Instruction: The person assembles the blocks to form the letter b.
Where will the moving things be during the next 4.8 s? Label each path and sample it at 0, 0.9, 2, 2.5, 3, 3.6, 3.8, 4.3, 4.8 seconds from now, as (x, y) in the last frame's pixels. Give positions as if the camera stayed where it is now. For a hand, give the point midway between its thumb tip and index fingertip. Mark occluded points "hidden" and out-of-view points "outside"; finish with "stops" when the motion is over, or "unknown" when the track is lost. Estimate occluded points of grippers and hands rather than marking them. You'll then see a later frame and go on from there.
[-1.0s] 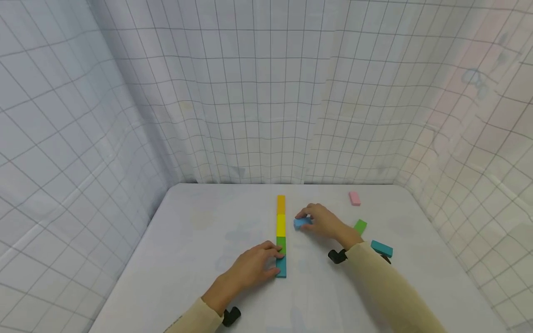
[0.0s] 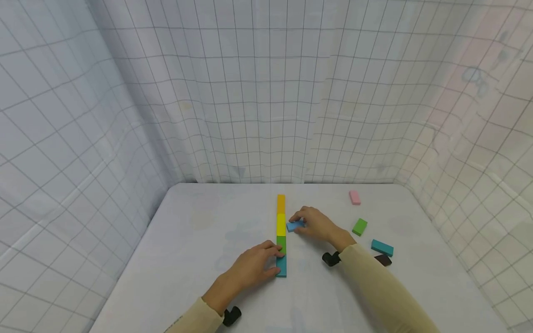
right hand: (284, 227) (283, 227) (288, 227) (297, 227) (310, 228) (328, 226) (335, 225) (341, 229) (340, 230)

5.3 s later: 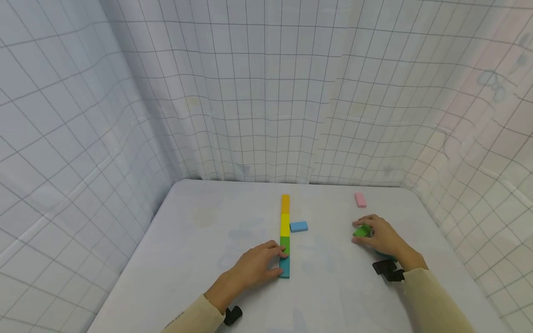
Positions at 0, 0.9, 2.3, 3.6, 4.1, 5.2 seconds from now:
green block: (362, 231) (360, 237) (354, 236) (340, 234) (336, 232) (325, 231)
right hand: (344, 234) (345, 238) (341, 239) (328, 235) (323, 233) (313, 232)

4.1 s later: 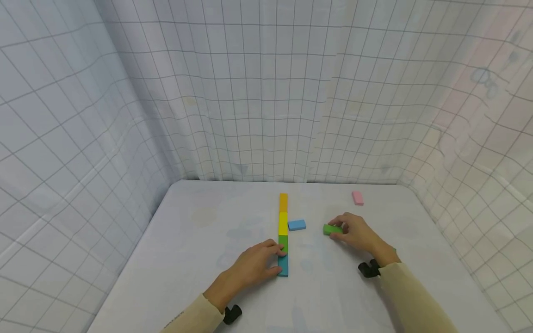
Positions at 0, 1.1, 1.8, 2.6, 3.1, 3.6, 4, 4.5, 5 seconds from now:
green block: (333, 230) (322, 229) (318, 227) stops
right hand: (321, 231) (311, 230) (307, 228) (305, 226) (304, 227) (304, 227) (304, 226) (308, 225) (314, 224)

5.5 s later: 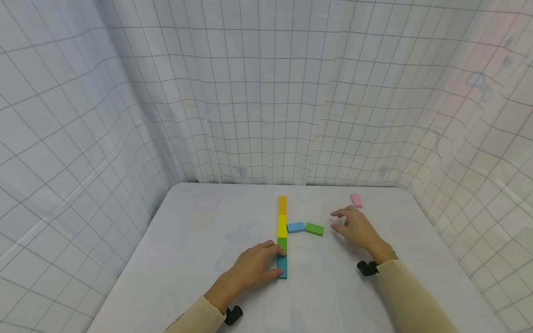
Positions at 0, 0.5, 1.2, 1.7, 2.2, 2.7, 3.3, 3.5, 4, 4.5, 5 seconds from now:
pink block: (356, 200) (356, 200) (356, 200) (356, 206) (352, 213) (350, 214) (349, 217) (347, 216) (342, 217) (341, 222) (338, 230)
right hand: (323, 221) (336, 210) (341, 210) (341, 206) (340, 213) (340, 215) (338, 216) (336, 216) (332, 218) (331, 223) (328, 231)

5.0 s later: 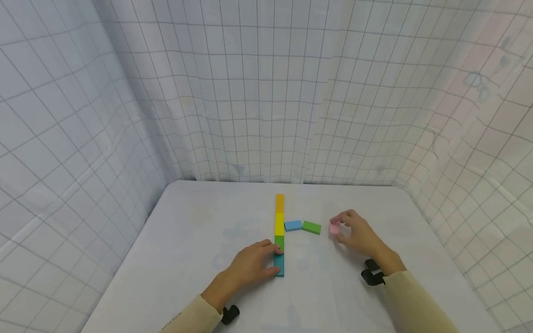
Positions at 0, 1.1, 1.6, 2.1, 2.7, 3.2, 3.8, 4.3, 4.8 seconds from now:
pink block: (335, 228) (328, 240) stops
right hand: (325, 229) (319, 243) (317, 246) (316, 247) (315, 247) (315, 247) (315, 246) (316, 245) (325, 244)

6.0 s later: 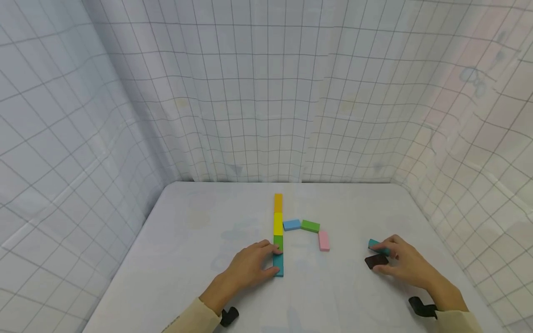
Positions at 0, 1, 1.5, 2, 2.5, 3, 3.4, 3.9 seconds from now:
dark brown block: (376, 261) (376, 261) (375, 261) (364, 259) (350, 255) (338, 256) (330, 257) (320, 259)
right hand: (364, 259) (364, 264) (363, 263) (353, 260) (340, 258) (328, 258) (319, 259) (310, 261)

